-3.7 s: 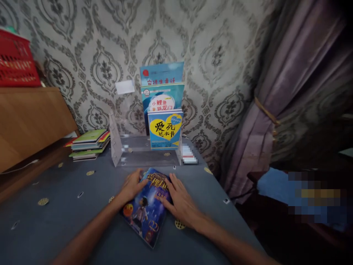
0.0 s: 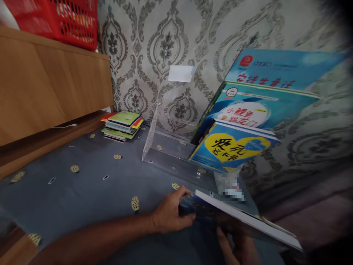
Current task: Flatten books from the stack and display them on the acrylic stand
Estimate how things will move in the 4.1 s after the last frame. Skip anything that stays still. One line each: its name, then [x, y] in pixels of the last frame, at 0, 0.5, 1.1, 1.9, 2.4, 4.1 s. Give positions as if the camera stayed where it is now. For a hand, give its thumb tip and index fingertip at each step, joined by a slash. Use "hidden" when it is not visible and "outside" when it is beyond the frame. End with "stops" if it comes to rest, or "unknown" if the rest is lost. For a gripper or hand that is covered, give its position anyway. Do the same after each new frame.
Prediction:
dark blue book with gold title: [232, 223] [232, 227] [233, 234] [228, 214] [218, 198] [228, 179]
left hand: [194, 218]/[193, 204] [190, 218]/[195, 204] [188, 219]/[195, 203] [187, 208]/[194, 194] [184, 188]/[190, 179] [204, 167]/[204, 152]
right hand: [216, 227]/[216, 218] [217, 227]/[222, 222] [218, 228]/[215, 215] [217, 216]/[218, 212] [215, 200]/[214, 195] [242, 185]/[238, 173]

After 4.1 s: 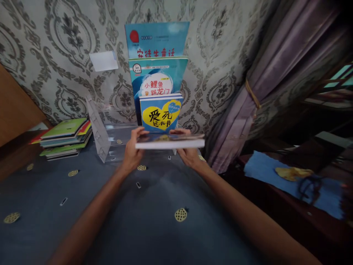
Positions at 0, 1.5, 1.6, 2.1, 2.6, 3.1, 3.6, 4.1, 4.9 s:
dark blue book with gold title: [165, 143] [164, 114] [163, 113] [163, 113] [162, 118] [161, 122] [159, 123] [161, 124] [161, 132]
left hand: [147, 142]/[144, 130] [146, 123]/[146, 121] [146, 123]/[146, 121] [146, 122]/[145, 126] [146, 125]/[144, 130] [146, 129]/[144, 133] [145, 131]/[143, 132] [147, 131]/[144, 133] [147, 137]/[144, 139]
right hand: [173, 142]/[172, 134] [177, 119]/[174, 111] [178, 119]/[174, 112] [177, 120]/[174, 112] [175, 125]/[173, 122] [172, 129]/[174, 128] [172, 131]/[171, 126] [175, 131]/[175, 126] [175, 136]/[173, 131]

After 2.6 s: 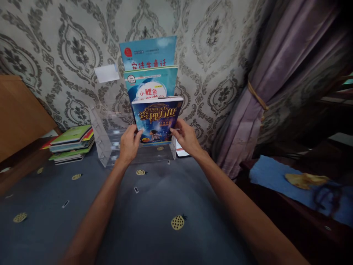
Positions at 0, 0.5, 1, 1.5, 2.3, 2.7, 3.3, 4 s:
dark blue book with gold title: [157, 122] [157, 127] [155, 127] [157, 128] [158, 136] [159, 141] stops
left hand: [142, 130]/[141, 134] [142, 133]/[142, 137] [142, 136]/[140, 137] [144, 135]/[141, 138] [145, 141]/[142, 143] [145, 144]/[143, 143] [146, 148]/[142, 143] [146, 148]/[142, 143]
right hand: [170, 129]/[169, 126] [169, 133]/[171, 132] [169, 135]/[168, 130] [172, 135]/[171, 130] [172, 140]/[171, 135] [171, 136]/[173, 128] [173, 144]/[174, 135] [170, 144]/[174, 136]

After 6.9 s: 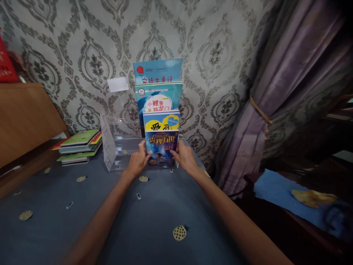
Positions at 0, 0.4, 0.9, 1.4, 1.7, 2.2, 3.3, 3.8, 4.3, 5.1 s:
thin green book with girl on front cover: [81, 138] [81, 138] [81, 138] [81, 138] [81, 138] [81, 138] [81, 138] [81, 138] [80, 138] [79, 146]
left hand: [149, 154]/[145, 141] [150, 154]/[145, 141] [149, 152]/[142, 142] [149, 153]/[143, 142] [150, 155]/[143, 144] [150, 158]/[144, 146] [91, 147]/[86, 141] [94, 142]/[87, 138] [92, 145]/[83, 139] [78, 158]/[85, 154]
right hand: [172, 151]/[173, 147] [173, 150]/[174, 149] [175, 147]/[177, 148] [179, 146]/[184, 147] [185, 144]/[189, 145] [190, 137]/[194, 139] [137, 212]/[131, 201] stops

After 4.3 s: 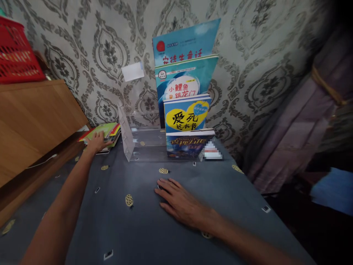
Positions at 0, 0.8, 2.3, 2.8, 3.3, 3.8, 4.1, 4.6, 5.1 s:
thin green book with girl on front cover: [101, 131] [100, 138] hidden [177, 208] [179, 204] [189, 209] [189, 217] [189, 218] [192, 218]
left hand: [112, 138]/[103, 131] [101, 150]/[106, 146] unknown
right hand: [160, 205]/[153, 192] [160, 205]/[153, 192] [169, 180]/[164, 174] [161, 203]/[159, 199] [169, 195]/[167, 182] [195, 204]/[193, 185] [201, 227]/[200, 205] [190, 222]/[185, 215] [184, 199]/[179, 187]

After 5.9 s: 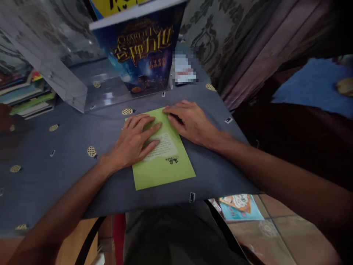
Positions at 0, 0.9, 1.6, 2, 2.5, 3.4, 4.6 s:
thin green book with girl on front cover: [159, 147] [159, 147] [159, 147] [159, 147] [159, 147] [149, 138] [153, 150]
left hand: [158, 141]/[163, 127] [168, 174]/[184, 169] [137, 161]/[149, 145] [138, 157]/[142, 134] [137, 147]/[135, 126] [129, 130]/[127, 114] [123, 155]/[141, 148]
right hand: [168, 117]/[162, 116] [167, 121]/[163, 116] [159, 208]/[147, 189] [191, 182]/[173, 166] [162, 130]/[155, 120] [164, 124]/[163, 98] [178, 134]/[164, 139]

